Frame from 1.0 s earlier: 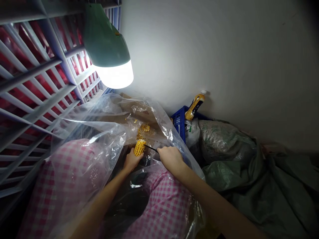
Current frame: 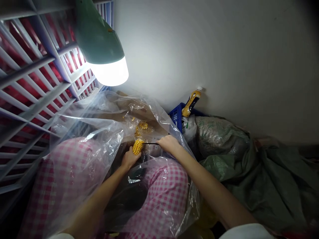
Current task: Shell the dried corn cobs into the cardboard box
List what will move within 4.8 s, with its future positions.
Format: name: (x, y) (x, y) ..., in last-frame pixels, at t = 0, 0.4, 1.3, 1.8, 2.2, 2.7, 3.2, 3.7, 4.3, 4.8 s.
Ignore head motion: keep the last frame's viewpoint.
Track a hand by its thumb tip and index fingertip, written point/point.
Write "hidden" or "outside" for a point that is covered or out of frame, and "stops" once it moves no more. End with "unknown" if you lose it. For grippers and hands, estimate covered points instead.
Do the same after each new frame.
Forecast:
yellow dried corn cob: (137, 148) (138, 146) (136, 149) (137, 149) (137, 150) (136, 152) (136, 152) (136, 151) (137, 154) (137, 155)
orange-handled screwdriver: (159, 143) (150, 152) (154, 152) (150, 153) (143, 156) (155, 155) (157, 149) (150, 156) (158, 159) (158, 148)
left hand: (141, 152)/(135, 150) (141, 150)/(135, 149) (140, 150)/(137, 148) (141, 150)/(137, 147) (141, 151)/(138, 148) (141, 150)/(139, 149) (141, 152)/(140, 148) (141, 152)/(140, 147) (141, 152)/(142, 151) (141, 153)/(142, 150)
right hand: (160, 145)/(159, 147) (153, 157)/(152, 153) (158, 156)/(156, 155) (153, 155)/(152, 153) (144, 166)/(145, 159) (157, 158)/(155, 153) (159, 151)/(157, 151) (153, 161)/(152, 156) (159, 161)/(157, 156) (159, 151)/(157, 149)

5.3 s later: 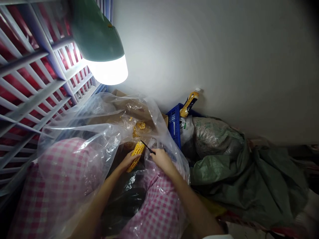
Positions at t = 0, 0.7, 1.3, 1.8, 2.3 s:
orange-handled screwdriver: (152, 151) (159, 156) (163, 147) (154, 160) (155, 157)
right hand: (152, 154)/(151, 151) (159, 158)/(157, 156) (159, 146)/(161, 149) (155, 165)/(152, 165) (156, 158)/(155, 161)

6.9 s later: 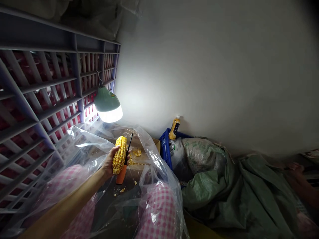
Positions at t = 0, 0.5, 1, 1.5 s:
yellow dried corn cob: (120, 155) (121, 155) (120, 153) (113, 142)
orange-handled screwdriver: (125, 161) (126, 160) (124, 161) (116, 150)
left hand: (121, 148)/(129, 149) (122, 148)/(128, 148) (122, 147)/(128, 147) (116, 137)/(122, 138)

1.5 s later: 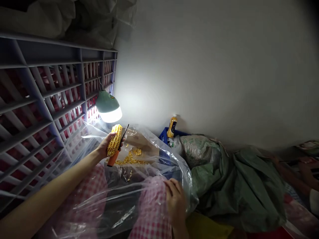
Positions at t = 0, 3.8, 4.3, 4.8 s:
yellow dried corn cob: (115, 140) (134, 143) (127, 142) (126, 149)
orange-handled screwdriver: (118, 147) (137, 150) (130, 150) (131, 155)
left hand: (117, 136)/(123, 136) (135, 137)/(139, 139) (128, 136)/(133, 138) (129, 143)/(133, 146)

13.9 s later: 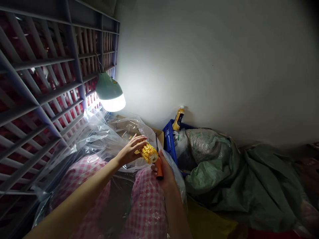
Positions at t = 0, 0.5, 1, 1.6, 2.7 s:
yellow dried corn cob: (148, 153) (148, 154) (142, 153) (135, 146) (128, 140)
orange-handled screwdriver: (159, 158) (157, 160) (151, 160) (150, 159) (145, 146)
left hand: (144, 153)/(148, 144) (143, 154)/(149, 149) (143, 140)/(150, 146) (134, 135)/(139, 140) (125, 131)/(128, 133)
right hand: (159, 149)/(153, 155) (155, 155)/(151, 158) (148, 157)/(146, 159) (138, 159)/(145, 161) (139, 150)/(142, 150)

